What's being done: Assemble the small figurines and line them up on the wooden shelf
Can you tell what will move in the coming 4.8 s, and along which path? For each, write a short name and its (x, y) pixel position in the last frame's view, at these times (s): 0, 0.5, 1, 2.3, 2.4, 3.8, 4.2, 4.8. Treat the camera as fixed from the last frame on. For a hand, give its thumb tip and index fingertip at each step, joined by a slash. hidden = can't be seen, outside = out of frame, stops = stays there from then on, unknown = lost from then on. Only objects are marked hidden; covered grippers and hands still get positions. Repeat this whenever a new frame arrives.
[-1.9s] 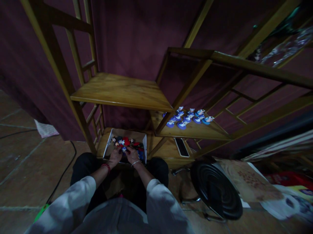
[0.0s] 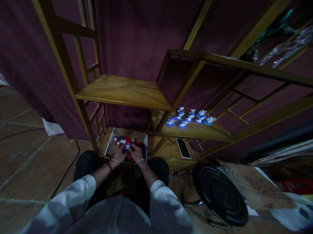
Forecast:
white and blue figurine on a purple-blue base: (127, 147) (131, 147) (138, 148) (171, 152) (174, 152) (204, 133) (201, 129) (199, 127)
left hand: (127, 152)/(128, 148) (130, 152)/(131, 149) (138, 153)/(137, 149) (171, 158)/(167, 155) (173, 158)/(169, 155) (195, 146)/(203, 135) (198, 143)/(203, 135) (200, 146)/(202, 134)
right hand: (129, 148)/(128, 146) (133, 148)/(131, 146) (140, 149)/(139, 148) (173, 157)/(171, 152) (175, 157)/(173, 151) (204, 139)/(204, 134) (201, 134)/(200, 129) (199, 133)/(199, 128)

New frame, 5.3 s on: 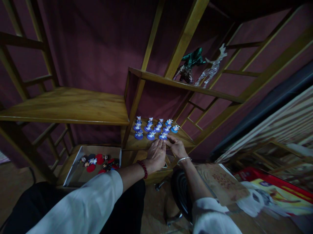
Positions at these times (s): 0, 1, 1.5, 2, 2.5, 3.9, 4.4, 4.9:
left hand: (164, 156)/(166, 142) (165, 157)/(165, 143) (165, 159)/(165, 143) (165, 158)/(165, 142) (165, 158)/(164, 142) (164, 159)/(167, 146) (162, 163)/(167, 153) (147, 170)/(152, 162)
right hand: (164, 141)/(165, 136) (164, 140)/(164, 135) (164, 140)/(164, 136) (164, 140)/(164, 136) (164, 140)/(164, 137) (167, 141)/(166, 137) (167, 148)/(165, 145) (150, 159)/(149, 156)

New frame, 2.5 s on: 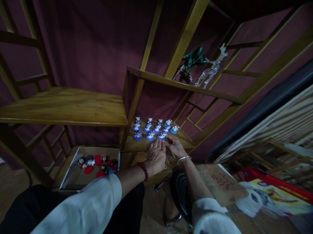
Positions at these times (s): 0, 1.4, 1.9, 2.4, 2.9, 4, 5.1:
left hand: (165, 160)/(164, 143) (164, 161)/(166, 147) (162, 165)/(167, 155) (146, 172)/(152, 163) (122, 180)/(127, 174) (90, 180)/(94, 177) (89, 176)/(93, 173)
right hand: (163, 141)/(163, 137) (167, 142)/(166, 138) (166, 149)/(164, 146) (149, 160)/(148, 157) (126, 171)/(124, 167) (99, 181)/(96, 177) (98, 180)/(95, 177)

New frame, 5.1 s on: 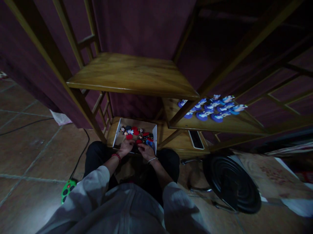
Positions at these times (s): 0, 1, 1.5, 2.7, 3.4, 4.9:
right hand: (139, 148)/(136, 145) (138, 147)/(135, 144) (138, 147)/(134, 143) (147, 146)/(145, 141) (147, 146)/(144, 143) (148, 148)/(144, 144)

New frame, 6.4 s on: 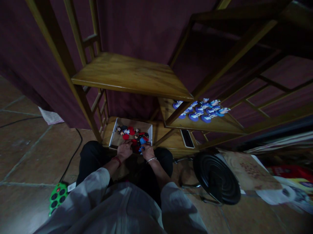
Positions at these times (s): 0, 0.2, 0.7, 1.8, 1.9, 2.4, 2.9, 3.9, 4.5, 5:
small blue and white figurine: (141, 150) (141, 149) (140, 149) (136, 148) stops

